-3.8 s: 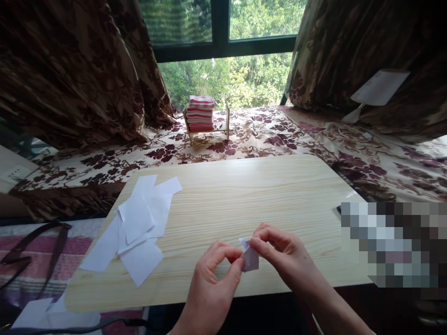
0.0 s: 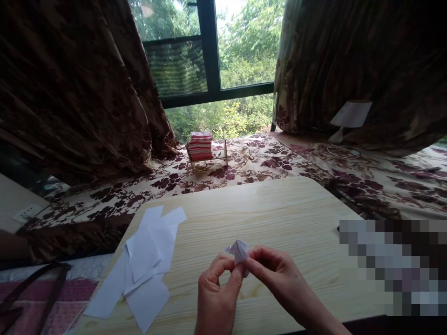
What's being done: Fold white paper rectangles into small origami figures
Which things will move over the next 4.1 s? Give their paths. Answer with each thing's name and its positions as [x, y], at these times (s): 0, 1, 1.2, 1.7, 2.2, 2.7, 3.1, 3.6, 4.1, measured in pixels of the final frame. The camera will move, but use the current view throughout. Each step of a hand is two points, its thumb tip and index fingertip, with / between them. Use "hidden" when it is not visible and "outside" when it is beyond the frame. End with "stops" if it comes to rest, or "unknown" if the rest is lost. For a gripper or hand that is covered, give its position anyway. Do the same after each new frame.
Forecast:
small white origami figure: [239, 253] [247, 276] [247, 280] [247, 277] [247, 274] [247, 277] [247, 278] [246, 290] [246, 285]
left hand: [244, 263]/[249, 273] [247, 274]/[249, 286] [247, 273]/[248, 290] [243, 272]/[246, 287] [245, 271]/[248, 286] [249, 274]/[249, 294] [247, 277]/[248, 283] [242, 270]/[249, 275] [241, 271]/[242, 282]
right hand: [243, 261]/[244, 271] [245, 264]/[253, 280] [244, 266]/[252, 281] [245, 262]/[255, 278] [248, 260]/[255, 276] [245, 268]/[253, 282] [248, 262]/[252, 281] [248, 267]/[254, 288] [249, 267]/[251, 285]

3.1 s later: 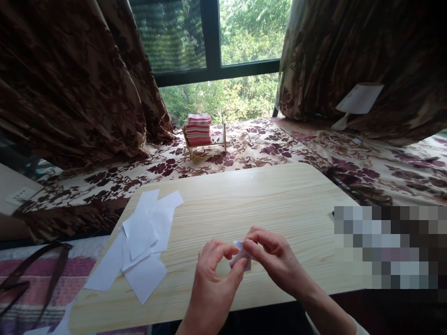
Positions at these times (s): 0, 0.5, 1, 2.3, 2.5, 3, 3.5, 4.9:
small white origami figure: [242, 256] [241, 267] [240, 263] [234, 255] [238, 258] stops
left hand: [242, 255]/[242, 261] [238, 248]/[244, 254] [236, 249]/[236, 260] [231, 248]/[235, 245] [235, 249]/[239, 248] [237, 251]/[242, 249] [237, 252]/[243, 250] [240, 253]/[242, 263]
right hand: [243, 242]/[247, 259] [243, 246]/[248, 265] [244, 246]/[246, 263] [250, 250]/[244, 256] [248, 251]/[242, 255] [244, 248]/[247, 253] [249, 253]/[242, 261] [244, 252]/[246, 269]

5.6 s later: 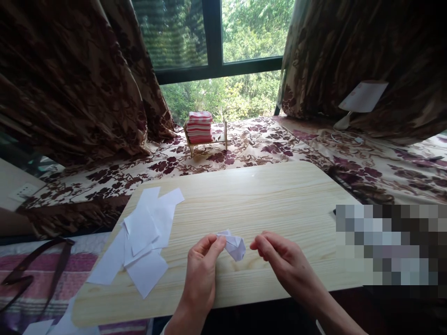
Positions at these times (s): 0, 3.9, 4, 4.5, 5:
small white origami figure: [233, 246] [301, 179] stops
white paper rectangle: [147, 271] [209, 284] [216, 274] [224, 254] [232, 262]
pile of white paper slips: [142, 230] [142, 230] [142, 230] [149, 223] [141, 227]
left hand: [229, 236]/[229, 244] [187, 262]/[201, 253] [193, 248]/[191, 237] [167, 229]/[137, 219] [214, 251]/[210, 239]
right hand: [253, 238]/[250, 256] [230, 273]/[225, 246] [232, 256]/[229, 236] [233, 244]/[234, 226] [243, 248]/[242, 253]

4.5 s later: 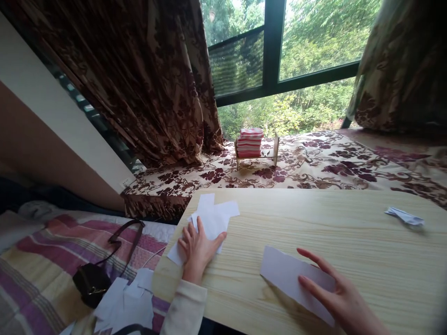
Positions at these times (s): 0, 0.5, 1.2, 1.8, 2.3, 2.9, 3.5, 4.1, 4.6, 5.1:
white paper rectangle: [297, 281] [309, 296] [318, 295] [326, 312] [324, 323] [317, 307] [311, 309] [314, 329] [344, 326] [333, 325]
left hand: [222, 233]/[198, 218] [280, 273]/[270, 258] [316, 292]/[321, 302] [297, 298]/[311, 300] outside/[317, 330] [303, 327]/[312, 324] [292, 311]/[297, 280] [300, 322]/[304, 316] [335, 327]/[342, 327] [326, 312]/[325, 321]
right hand: [301, 273]/[297, 252] [319, 283]/[314, 289] [329, 290]/[317, 283] [359, 327]/[338, 317] outside [348, 327]/outside [320, 312]/[315, 288] outside [349, 321]/[345, 327] [340, 313]/outside

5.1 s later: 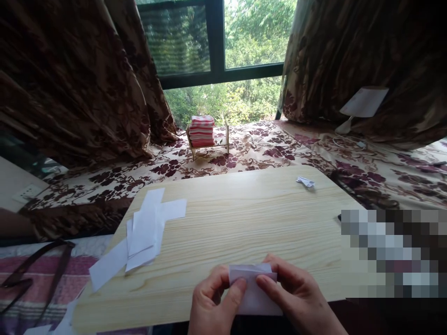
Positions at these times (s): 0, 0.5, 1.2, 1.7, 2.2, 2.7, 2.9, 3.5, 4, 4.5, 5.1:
white paper rectangle: [254, 288] [253, 291] [254, 293] [256, 295] [259, 301] [260, 301] [260, 303] [261, 307] [263, 311] [263, 294] [237, 267]
left hand: [247, 281]/[250, 286] [244, 278]/[245, 287] [241, 280]/[237, 286] [240, 281]/[235, 288] [241, 283]/[235, 290] [238, 284]/[235, 290] [239, 285]/[236, 292] [242, 285]/[234, 260] [249, 288]/[254, 309] [244, 283]/[248, 299] [227, 268]/[234, 270]
right hand: [258, 276]/[264, 292] [263, 279]/[266, 288] [264, 281]/[264, 286] [267, 279]/[270, 290] [270, 278]/[270, 288] [270, 279]/[270, 289] [272, 282]/[273, 292] [273, 281]/[271, 279] [264, 280]/[264, 295] [260, 283]/[256, 286] [282, 260]/[280, 271]

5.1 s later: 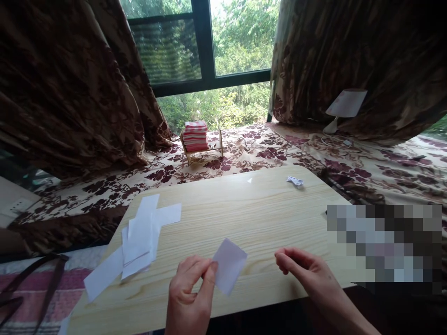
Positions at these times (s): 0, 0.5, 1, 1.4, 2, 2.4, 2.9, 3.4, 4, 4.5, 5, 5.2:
white paper rectangle: [228, 265] [236, 265] [235, 262] [232, 257] [239, 247] [235, 256] [232, 266] [233, 267] [204, 255] [241, 288] [256, 276] [241, 278]
left hand: [219, 267]/[225, 268] [214, 261]/[219, 260] [225, 262]/[231, 262] [245, 269]/[249, 267] [237, 271]/[240, 275] [235, 273]/[241, 268] [234, 281]/[241, 284] [231, 267]/[238, 272] [207, 262]/[207, 282] [234, 260]/[235, 280] [196, 255]/[201, 277] [243, 280]/[246, 299]
right hand: [270, 255]/[270, 267] [245, 267]/[247, 292] [241, 260]/[242, 277] [240, 265]/[245, 279] [249, 251]/[255, 268] [237, 265]/[238, 278] [240, 275]/[232, 278] [236, 275]/[231, 282] [257, 256]/[262, 277] [242, 264]/[249, 289] [263, 258]/[268, 280] [247, 264]/[247, 282]

